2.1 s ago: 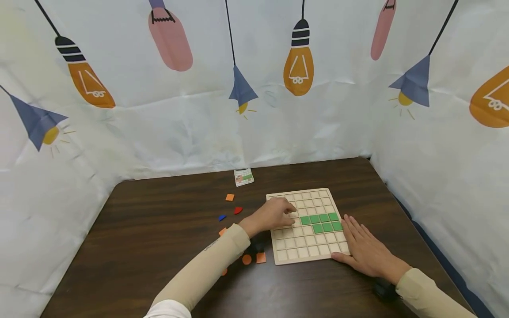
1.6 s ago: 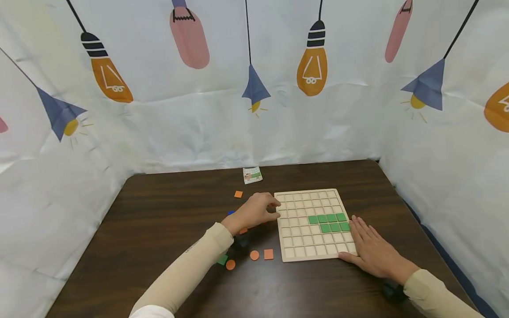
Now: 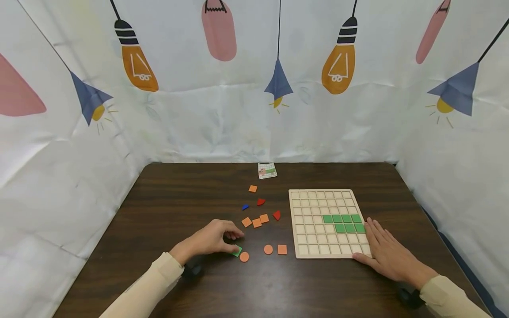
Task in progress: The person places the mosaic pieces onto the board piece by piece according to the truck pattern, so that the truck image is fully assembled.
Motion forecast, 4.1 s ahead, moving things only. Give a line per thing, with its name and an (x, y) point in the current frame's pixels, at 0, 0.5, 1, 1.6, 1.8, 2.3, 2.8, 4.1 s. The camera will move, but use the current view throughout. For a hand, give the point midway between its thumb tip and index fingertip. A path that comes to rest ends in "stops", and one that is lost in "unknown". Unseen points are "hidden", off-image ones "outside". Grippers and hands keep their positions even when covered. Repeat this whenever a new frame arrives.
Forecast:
green square tile: (236, 251) (236, 250) (237, 245) (248, 238) (254, 235) (271, 231) (288, 228) (320, 226)
left hand: (233, 247) (230, 253) (230, 250) (241, 242) (247, 240) (265, 236) (284, 231) (317, 229)

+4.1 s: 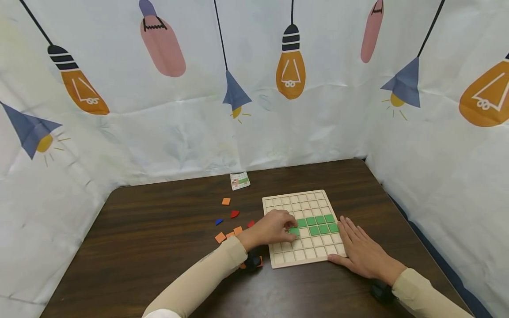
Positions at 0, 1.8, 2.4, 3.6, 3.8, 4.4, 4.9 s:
green square tile: (293, 231) (304, 232) stops
left hand: (290, 235) (301, 235) (300, 235) (246, 224) (240, 226) (232, 232) (233, 231)

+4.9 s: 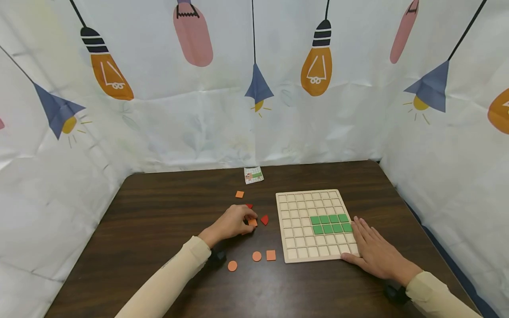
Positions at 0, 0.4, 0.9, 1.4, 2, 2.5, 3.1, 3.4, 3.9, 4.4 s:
orange square tile: (253, 223) (259, 220) (274, 221) (289, 221) (303, 227) (309, 229) stops
left hand: (248, 225) (255, 222) (270, 222) (285, 224) (302, 228) (307, 231) (307, 233) (302, 228) (288, 227) (274, 236)

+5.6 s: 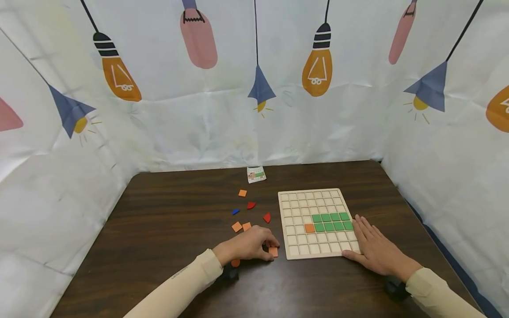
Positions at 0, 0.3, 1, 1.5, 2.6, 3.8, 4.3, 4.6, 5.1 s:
orange square tile: (274, 252) (274, 249) (282, 233) (290, 226) (306, 219) stops
left hand: (270, 256) (270, 253) (278, 236) (288, 229) (304, 220) (304, 220) (289, 212) (276, 206) (257, 195)

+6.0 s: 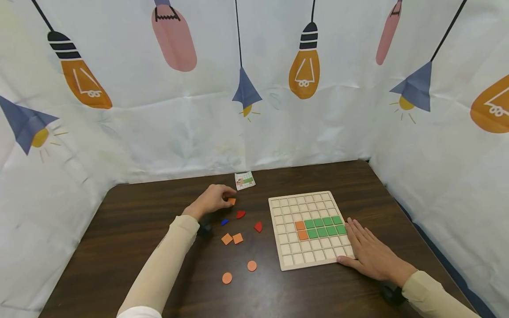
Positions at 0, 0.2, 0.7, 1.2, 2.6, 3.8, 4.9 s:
orange square tile: (231, 201) (232, 202) (234, 201) (244, 202) (282, 210) (299, 217) (298, 216)
left hand: (225, 200) (225, 201) (227, 202) (239, 203) (278, 212) (296, 218) (275, 209)

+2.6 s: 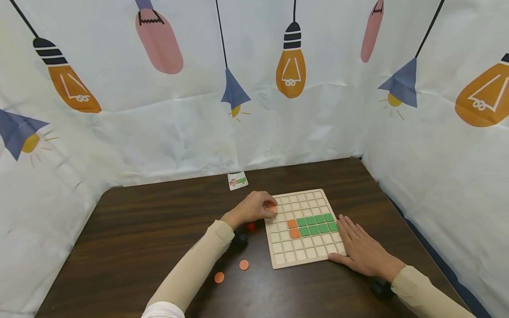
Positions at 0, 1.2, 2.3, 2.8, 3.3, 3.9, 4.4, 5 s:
orange square tile: (273, 209) (291, 215) stops
left hand: (269, 211) (287, 217) (266, 208) (246, 211) (229, 213) (226, 216) stops

